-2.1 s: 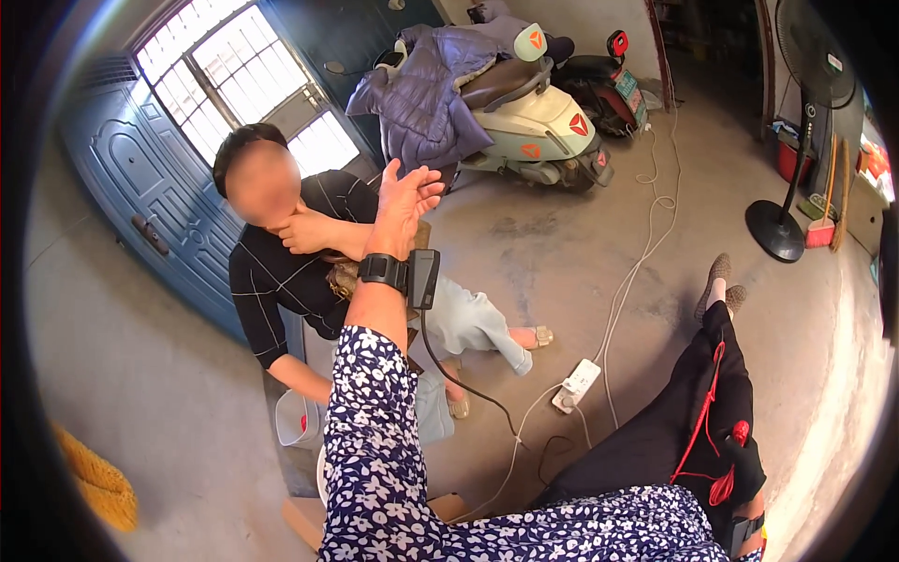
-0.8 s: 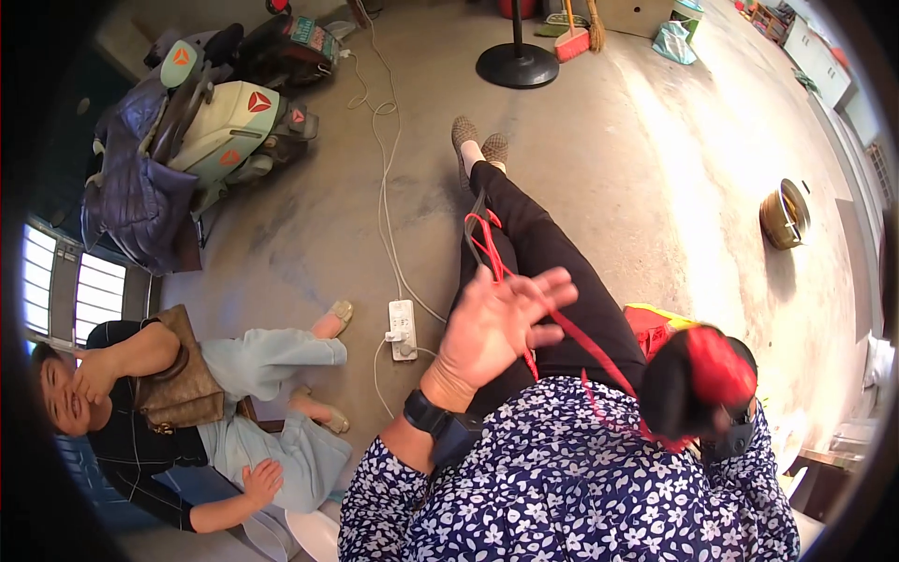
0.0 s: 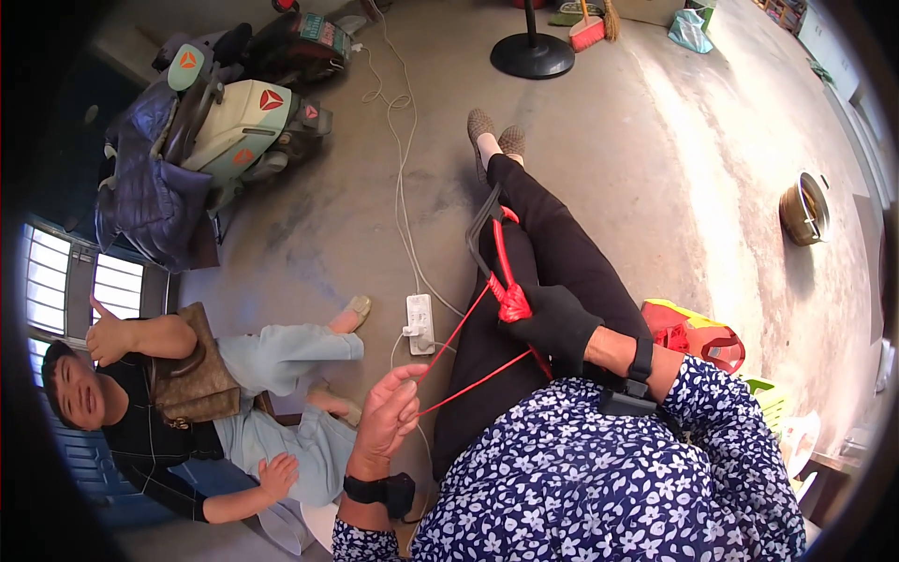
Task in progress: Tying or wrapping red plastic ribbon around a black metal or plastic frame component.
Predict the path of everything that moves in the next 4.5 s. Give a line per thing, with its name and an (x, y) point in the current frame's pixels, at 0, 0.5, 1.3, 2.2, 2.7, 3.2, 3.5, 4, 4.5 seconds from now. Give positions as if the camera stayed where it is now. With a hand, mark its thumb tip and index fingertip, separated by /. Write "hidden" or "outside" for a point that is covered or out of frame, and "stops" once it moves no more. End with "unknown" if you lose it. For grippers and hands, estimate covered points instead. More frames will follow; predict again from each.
bundle of red plastic ribbon: (514, 303) (562, 295) (475, 264) (482, 281) (408, 254) (504, 263) (576, 236) (599, 298) (596, 285)
black hanger frame partly wrapped in red: (501, 264) (514, 273) (508, 283) stops
left hand: (407, 385)/(420, 369) (399, 380)/(422, 374) (457, 260)/(469, 257) (514, 293)/(495, 284) (414, 274)/(401, 255) (470, 280)/(467, 267) (452, 294)/(440, 277) (311, 316)/(290, 314) (286, 329)/(270, 329)
right hand: (507, 324)/(513, 306) (551, 292)/(543, 275) (518, 278)/(506, 232) (578, 373)/(557, 380) (547, 239)/(541, 223) (517, 254)/(507, 244) (571, 196)/(556, 201) (588, 296)/(594, 285) (584, 291)/(591, 281)

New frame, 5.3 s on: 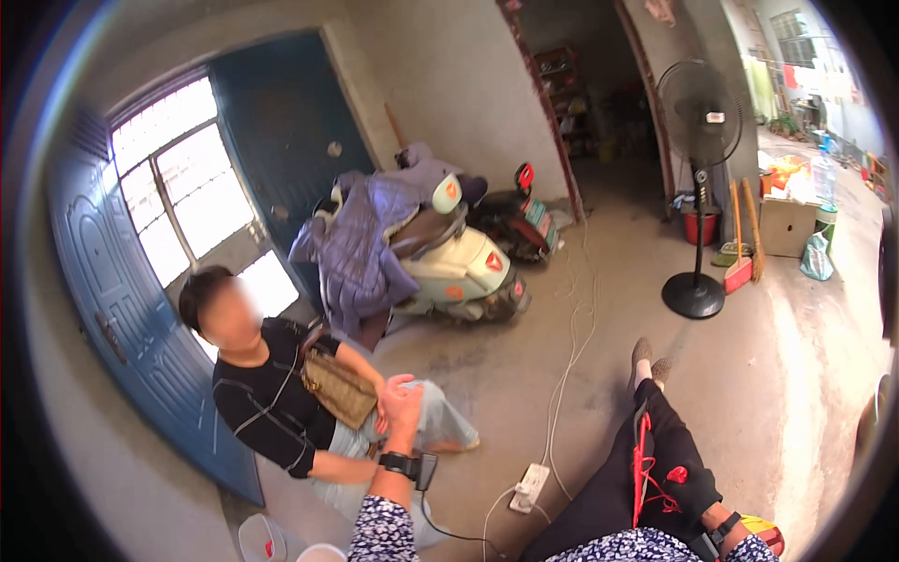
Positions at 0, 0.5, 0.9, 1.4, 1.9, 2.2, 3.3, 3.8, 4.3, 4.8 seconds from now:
bundle of red plastic ribbon: (676, 479) (670, 474) (671, 475) (673, 475) (675, 473) (681, 478) (629, 471) (621, 475) (633, 487) (628, 491)
black hanger frame partly wrapped in red: (639, 461) (639, 461) (639, 461) (639, 461) (639, 461) (639, 461) (630, 440) (623, 445) (625, 449) (622, 452)
left hand: (421, 386)/(410, 376) (337, 185)/(320, 163) (461, 53)/(422, 25) unknown
right hand: (666, 483)/(679, 476) (661, 482)/(670, 471) (660, 482)/(670, 472) (662, 483)/(671, 472) (664, 475)/(673, 464) (672, 475)/(681, 467) (616, 485)/(625, 442) (610, 483)/(616, 464) (621, 496)/(631, 479) (617, 504)/(628, 483)

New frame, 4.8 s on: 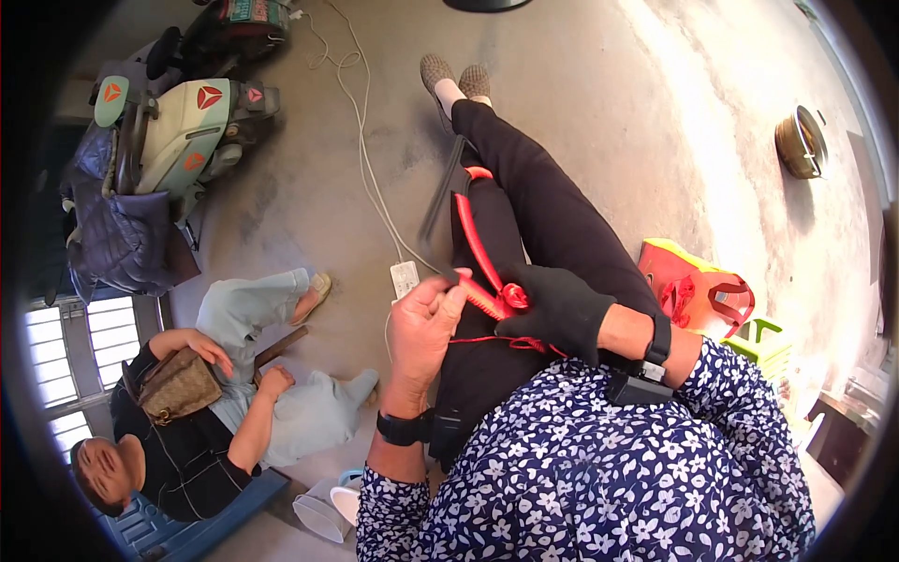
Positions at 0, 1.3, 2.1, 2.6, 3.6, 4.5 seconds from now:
bundle of red plastic ribbon: (514, 298) (461, 252) (379, 344) (394, 296) (631, 338) (636, 166)
left hand: (459, 290)/(465, 281) (453, 269)/(458, 246) (397, 323)/(394, 297) (403, 273)/(393, 258) (382, 317)/(415, 322) (391, 341)/(409, 307)
right hand: (509, 328)/(507, 281) (497, 272)/(473, 224) (550, 381)/(537, 375) (546, 224)/(534, 210) (642, 341)/(601, 339) (632, 121)/(614, 115)

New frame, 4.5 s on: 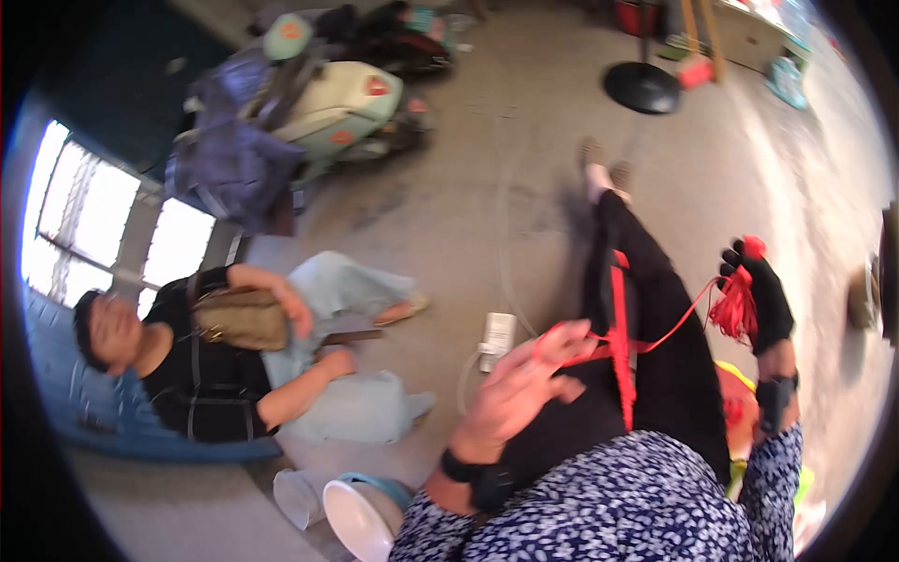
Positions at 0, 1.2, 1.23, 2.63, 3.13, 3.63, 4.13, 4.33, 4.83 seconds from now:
bundle of red plastic ribbon: (739, 288) (397, 379) (430, 372) (566, 307) (702, 318) (701, 349) (687, 353) stops
left hand: (534, 367)/(559, 344) (388, 366)/(383, 339) (439, 351)/(429, 326) (557, 320)/(557, 300) (548, 375)/(548, 359) (392, 397)/(384, 387) (388, 371)/(377, 359) (361, 280)/(350, 266) (539, 335)/(542, 325)
right hand: (746, 251)/(733, 242) (648, 409)/(628, 406) (662, 415)/(639, 415) (635, 319)/(631, 289) (713, 278)/(700, 278) (692, 302)/(692, 311) (679, 313)/(680, 315) (688, 305)/(686, 313) (680, 311)/(675, 309)

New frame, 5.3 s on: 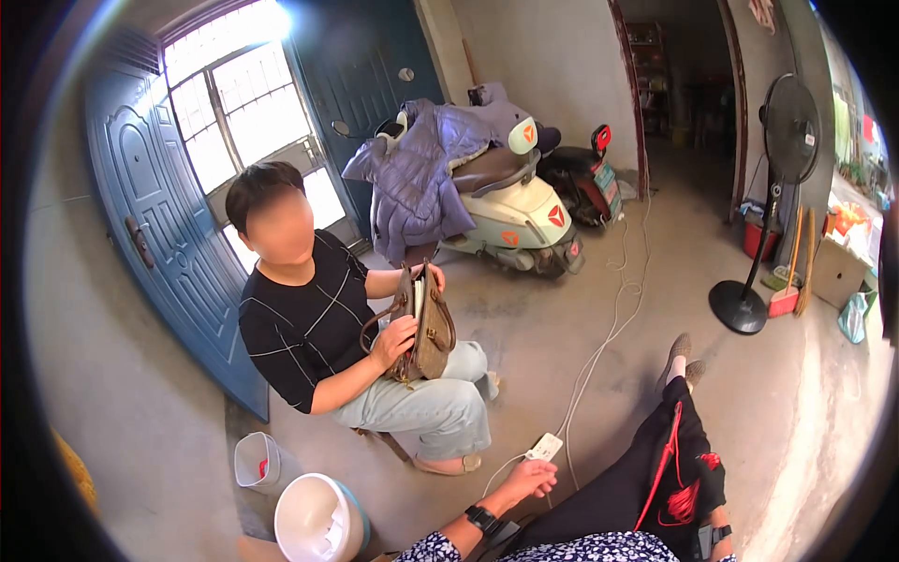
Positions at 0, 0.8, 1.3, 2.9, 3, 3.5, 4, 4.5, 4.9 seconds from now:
bundle of red plastic ribbon: (690, 493) (688, 490) (688, 491) (694, 484) (696, 481) (746, 524) (646, 473) (646, 461) (695, 491)
black hanger frame partly wrapped in red: (664, 461) (664, 461) (664, 461) (664, 461) (664, 461) (664, 461) (654, 444) (654, 436) (663, 467)
right hand: (697, 460)/(699, 461) (695, 459)/(697, 459) (695, 458)/(697, 460) (703, 448)/(700, 446) (713, 446)/(707, 448) (744, 501)/(733, 489) (636, 476)/(644, 468) (636, 472)/(649, 439) (695, 465)/(696, 461)

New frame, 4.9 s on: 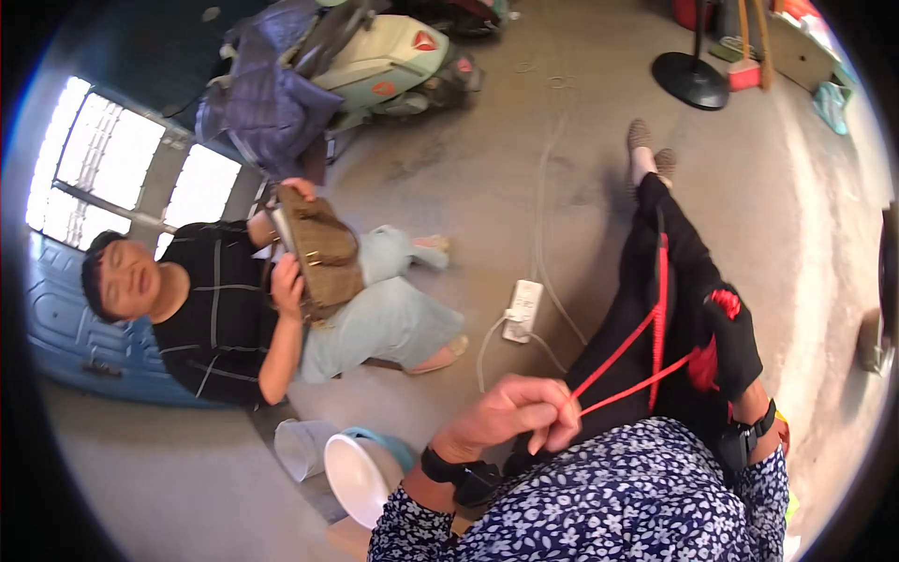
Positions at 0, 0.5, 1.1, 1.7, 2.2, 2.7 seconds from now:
bundle of red plastic ribbon: (711, 344) (635, 297) (380, 338) (591, 303) (637, 279) (762, 369)
black hanger frame partly wrapped in red: (659, 316) (645, 300) (681, 286) (681, 286) (639, 304) (672, 296)
left hand: (548, 410)/(572, 412) (628, 297)/(638, 289) (344, 306)/(366, 294) (610, 299)/(601, 282) (613, 291)/(616, 261) (543, 280)/(586, 287)
right hand: (702, 308)/(701, 298) (652, 283)/(655, 260) (648, 355)/(640, 348) (720, 318)/(715, 311) (653, 291)/(652, 277) (728, 341)/(709, 312)

